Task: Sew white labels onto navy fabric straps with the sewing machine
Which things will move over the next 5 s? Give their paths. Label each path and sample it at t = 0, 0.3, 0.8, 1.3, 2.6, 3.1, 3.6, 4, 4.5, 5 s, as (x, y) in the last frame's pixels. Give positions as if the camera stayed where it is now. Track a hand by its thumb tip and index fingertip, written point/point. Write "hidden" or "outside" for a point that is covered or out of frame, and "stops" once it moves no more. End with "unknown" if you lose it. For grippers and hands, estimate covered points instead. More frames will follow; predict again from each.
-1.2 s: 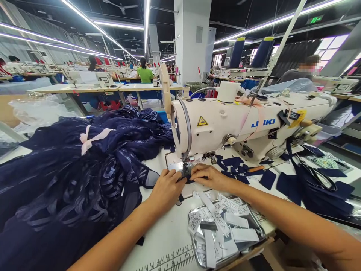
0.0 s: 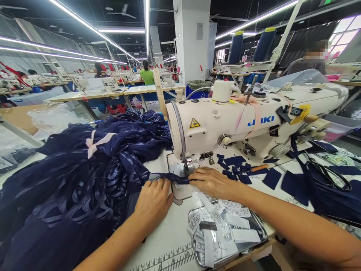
navy garment with strap: (158, 178) (158, 173) (157, 175) (158, 174) (157, 171) (155, 173) (154, 173) (154, 173) (153, 170) (166, 157)
left hand: (172, 192)/(170, 189) (176, 186)/(177, 181) (180, 183)/(182, 179) (188, 181)/(186, 188) (176, 178)/(185, 177) (178, 180)/(185, 177) (175, 177)/(184, 175) (175, 177)/(184, 173) (173, 173)/(177, 170) (178, 168)/(181, 167)
right hand: (195, 186)/(191, 186) (195, 185)/(189, 186) (195, 186)/(190, 187) (196, 183)/(191, 185) (196, 181)/(189, 182) (198, 179)/(189, 180) (197, 176)/(189, 176) (196, 175)/(188, 173) (196, 171)/(191, 165) (207, 179)/(202, 178)

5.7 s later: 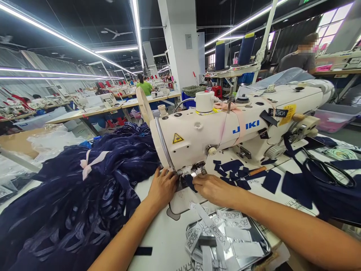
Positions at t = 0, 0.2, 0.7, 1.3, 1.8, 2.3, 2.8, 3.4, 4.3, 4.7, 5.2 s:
navy garment with strap: hidden hidden hidden hidden hidden hidden hidden (172, 195) (173, 212) (174, 201) (167, 208)
white printed label: hidden hidden hidden hidden hidden hidden hidden hidden (202, 209) (212, 185) (177, 205)
left hand: (175, 181)/(179, 179) (174, 181)/(178, 179) (175, 179)/(179, 178) (173, 179)/(178, 178) (174, 180)/(179, 180) (174, 180)/(180, 179) (163, 195)/(168, 191) (172, 195)/(168, 209) (183, 212)/(182, 219) (184, 199)/(182, 200) (180, 205)/(179, 204)
right hand: (202, 190)/(200, 193) (202, 191)/(199, 194) (200, 190)/(197, 193) (202, 182)/(199, 185) (194, 182)/(191, 174) (193, 182)/(189, 177) (198, 178)/(191, 177) (198, 174)/(192, 171) (199, 203)/(198, 206) (212, 177)/(213, 179) (180, 194)/(184, 195)

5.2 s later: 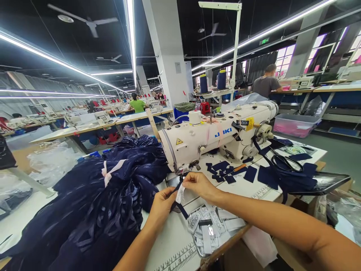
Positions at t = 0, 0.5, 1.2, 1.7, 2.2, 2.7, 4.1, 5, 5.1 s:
navy garment with strap: (173, 196) (174, 200) (171, 203) (176, 183) (174, 188) (170, 189) (167, 195) (165, 193) (165, 193)
small navy fabric tab: hidden hidden hidden hidden hidden (210, 154) (196, 183) (186, 187) (186, 187)
right hand: (182, 185)/(185, 185) (181, 187)/(184, 187) (199, 178)/(199, 177) (216, 157)/(214, 159) (210, 150)/(205, 149) (217, 155)/(215, 156) (194, 187)/(196, 182) (189, 187)/(192, 192) (189, 187)/(192, 192)

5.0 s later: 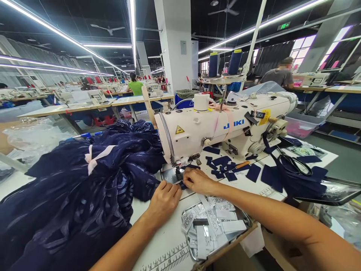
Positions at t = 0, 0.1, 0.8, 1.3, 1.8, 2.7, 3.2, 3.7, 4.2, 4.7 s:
navy garment with strap: (157, 187) (157, 186) (159, 186) (157, 190) (160, 187) (162, 184) (161, 179) (158, 176) stops
small navy fabric tab: (182, 181) (182, 181) (182, 181) (181, 176) (180, 175) stops
left hand: (177, 190)/(178, 193) (177, 190)/(178, 192) (177, 190)/(177, 194) (177, 195)/(181, 197) (177, 189)/(184, 189) (180, 182)/(184, 184) (164, 185)/(173, 181) (176, 180)/(179, 177) (180, 178)/(180, 182) (175, 184)/(181, 181)
right hand: (185, 181)/(188, 187) (185, 182)/(188, 187) (187, 188)/(183, 191) (191, 182)/(185, 183) (191, 176)/(182, 176) (189, 173)/(181, 172) (189, 177)/(183, 175) (187, 180)/(180, 178) (188, 178)/(181, 179) (189, 177)/(184, 179)

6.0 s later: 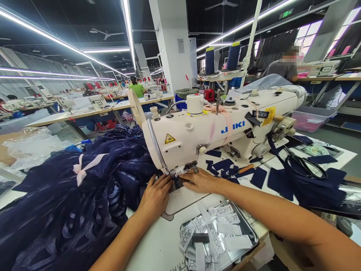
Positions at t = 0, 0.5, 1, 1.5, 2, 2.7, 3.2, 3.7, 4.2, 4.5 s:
navy garment with strap: (155, 180) (153, 177) (153, 176) (152, 176) (152, 173) (143, 170) hidden hidden hidden hidden
navy garment with strap: hidden hidden hidden hidden hidden hidden (166, 210) (165, 211) (166, 194) (165, 198)
white printed label: hidden hidden hidden hidden hidden hidden hidden (209, 214) (205, 195) (175, 208)
small navy fabric tab: (178, 182) (182, 181) (180, 182) (179, 182) (183, 178) (184, 178) (188, 177) (190, 176) (190, 176) hidden
left hand: (165, 189)/(173, 183) (167, 184)/(171, 180) (168, 183)/(171, 179) (169, 179)/(170, 179) (167, 182)/(170, 178) (105, 235)/(132, 219) (161, 210)/(162, 221) (175, 217)/(173, 217) (174, 191)/(171, 195) (173, 196)/(170, 197)
right hand: (184, 184)/(180, 177) (195, 190)/(191, 188) (194, 187)/(190, 190) (192, 188)/(187, 190) (196, 178)/(193, 181) (192, 183)/(193, 180) (196, 184)/(191, 177) (214, 214)/(208, 210) (209, 188)/(210, 191) (181, 198)/(183, 196)

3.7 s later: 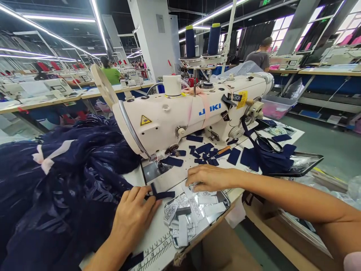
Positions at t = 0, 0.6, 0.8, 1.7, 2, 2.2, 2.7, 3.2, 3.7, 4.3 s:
navy garment with strap: (148, 196) (147, 180) (146, 184) (147, 191) (145, 194) (142, 177) (145, 181) (143, 185) (138, 188) (138, 187)
white printed label: (190, 193) (185, 177) (157, 191) (152, 183) (151, 187) hidden hidden hidden hidden hidden
small navy fabric tab: hidden hidden hidden hidden hidden hidden hidden (175, 172) (161, 173) (161, 171)
left hand: (158, 200)/(156, 201) (156, 177)/(153, 181) (154, 181)/(152, 183) (157, 184)/(155, 184) (153, 183)/(151, 188) (151, 180)/(154, 178) (163, 182)/(164, 183) (160, 186)/(159, 190) (154, 188)/(155, 192) (154, 189)/(155, 192)
right hand: (194, 192)/(189, 190) (189, 170)/(190, 172) (161, 181)/(164, 179) (155, 178)/(158, 174) (170, 169)/(171, 166) (193, 134)/(189, 135) (189, 133)/(185, 133) (185, 160)/(177, 163) (166, 181)/(167, 179) (166, 176)/(166, 177)

